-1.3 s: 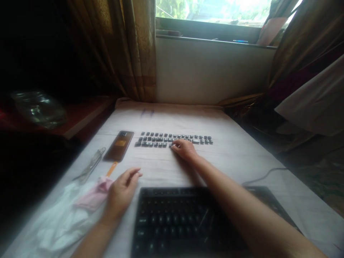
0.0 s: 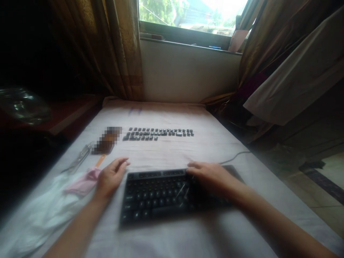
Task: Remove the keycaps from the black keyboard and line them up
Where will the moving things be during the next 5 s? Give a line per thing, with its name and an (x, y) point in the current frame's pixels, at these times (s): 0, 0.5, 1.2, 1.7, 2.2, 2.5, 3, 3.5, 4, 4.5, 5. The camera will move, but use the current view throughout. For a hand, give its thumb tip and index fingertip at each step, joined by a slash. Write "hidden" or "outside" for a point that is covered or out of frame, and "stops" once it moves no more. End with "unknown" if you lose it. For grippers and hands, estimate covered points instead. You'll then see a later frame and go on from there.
wire keycap puller: (182, 192) (189, 184) (198, 174) (195, 176) (198, 177) (199, 178) (192, 180) (195, 176) (209, 174) (200, 176) (206, 177)
left hand: (126, 164)/(127, 160) (126, 165)/(126, 160) (129, 166)/(129, 161) (130, 167)/(131, 164) (131, 167)/(132, 164) (131, 167)/(132, 164) (135, 169)/(135, 168) stops
right hand: (198, 174)/(186, 175) (201, 175)/(198, 179) (185, 178)/(187, 179) (184, 179)/(187, 177) (190, 175)/(190, 178) (192, 177)/(189, 178) (184, 178)/(183, 183) (186, 175)/(185, 180) (196, 171)/(194, 175) (190, 174)/(187, 174) (193, 175)/(191, 178)

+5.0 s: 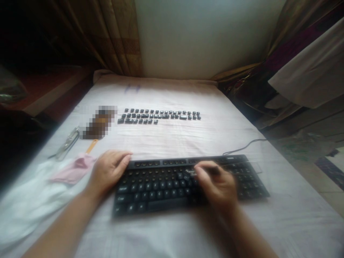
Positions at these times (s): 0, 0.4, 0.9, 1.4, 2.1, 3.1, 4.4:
wire keycap puller: (213, 171) (198, 173) (194, 170) (206, 167) (206, 190) hidden hidden
black keycap: hidden hidden hidden hidden (182, 183) (148, 160) (152, 140)
left hand: (130, 158)/(131, 157) (129, 158)/(131, 157) (129, 158)/(131, 157) (128, 158)/(131, 156) (179, 187)/(178, 181) (147, 163)/(147, 158) (133, 155)/(133, 146)
right hand: (197, 168)/(194, 171) (188, 169)/(187, 172) (184, 167)/(183, 174) (195, 165)/(191, 172) (193, 184)/(187, 189) (177, 153)/(180, 151) (155, 143)/(152, 142)

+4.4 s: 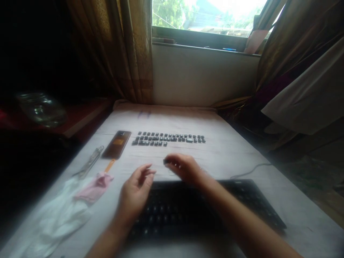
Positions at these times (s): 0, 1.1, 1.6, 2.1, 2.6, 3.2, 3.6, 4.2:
black keycap: (166, 161) (170, 144) stops
black keycap: hidden hidden hidden hidden (199, 193) (189, 205) (188, 205) (192, 209)
left hand: (152, 174)/(149, 166) (132, 164)/(131, 160) (133, 165)/(133, 160) (135, 166)/(133, 160) (150, 175)/(149, 169) (185, 207)/(182, 204) (186, 210)/(185, 206) (179, 216)/(191, 214)
right hand: (168, 164)/(165, 163) (173, 145)/(171, 142) (203, 181)/(199, 183) (201, 202)/(194, 195) (200, 195)/(195, 190) (191, 212)/(185, 198) (193, 208)/(186, 202) (196, 209)/(196, 211)

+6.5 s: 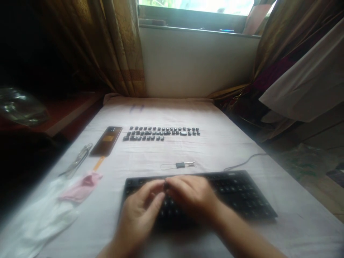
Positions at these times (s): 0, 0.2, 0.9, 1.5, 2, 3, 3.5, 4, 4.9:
wire keycap puller: (180, 165) (180, 165) (180, 165) (180, 165) (180, 165) (200, 151) (223, 169) (223, 173) (217, 180)
black keycap: (166, 186) (164, 170) (168, 138) stops
left hand: (161, 195)/(164, 184) (154, 189)/(155, 172) (127, 167)/(126, 160) (127, 166)/(127, 160) (128, 166)/(128, 159) stops
right hand: (169, 189)/(166, 185) (167, 169)/(165, 167) (169, 139)/(168, 138) (169, 140)/(168, 137) (183, 152)/(182, 154) (197, 157)/(192, 151) (214, 171)/(215, 172) (210, 177)/(214, 175) (205, 185)/(206, 182)

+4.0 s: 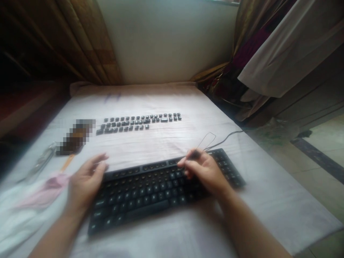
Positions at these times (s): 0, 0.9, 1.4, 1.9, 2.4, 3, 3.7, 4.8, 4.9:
wire keycap puller: (195, 155) (190, 163) (187, 167) (186, 173) (186, 172) (187, 167) (191, 156) hidden hidden
black keycap: hidden hidden hidden hidden hidden (171, 176) (173, 185) (173, 189) (173, 189)
right hand: (182, 161)/(188, 158) (177, 170)/(180, 166) (176, 175)/(176, 173) (176, 178)/(174, 178) (177, 174)/(175, 176) (177, 172)/(176, 174) (179, 163)/(182, 168) (179, 187)/(171, 186) (178, 187)/(172, 186)

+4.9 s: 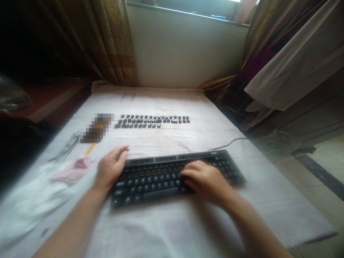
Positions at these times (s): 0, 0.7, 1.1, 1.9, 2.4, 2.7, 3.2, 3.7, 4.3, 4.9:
black keycap: (183, 178) (182, 164) (174, 139) (169, 134) (168, 132) (167, 133) (165, 133) (145, 157) (147, 161) (145, 162)
left hand: (125, 153)/(127, 148) (125, 153)/(127, 147) (125, 153)/(127, 148) (125, 153)/(126, 149) (126, 153)/(126, 149) (125, 154)/(125, 150) (125, 153)/(126, 150) (141, 164)/(144, 153) (144, 165)/(147, 159) (142, 165)/(142, 152)
right hand: (187, 178)/(182, 176) (185, 166)/(179, 163) (177, 142)/(172, 140) (173, 137)/(169, 134) (170, 133)/(168, 133) (168, 135)/(167, 132) (166, 134)/(163, 134) (147, 159)/(146, 158) (148, 165)/(149, 161) (147, 164)/(140, 159)

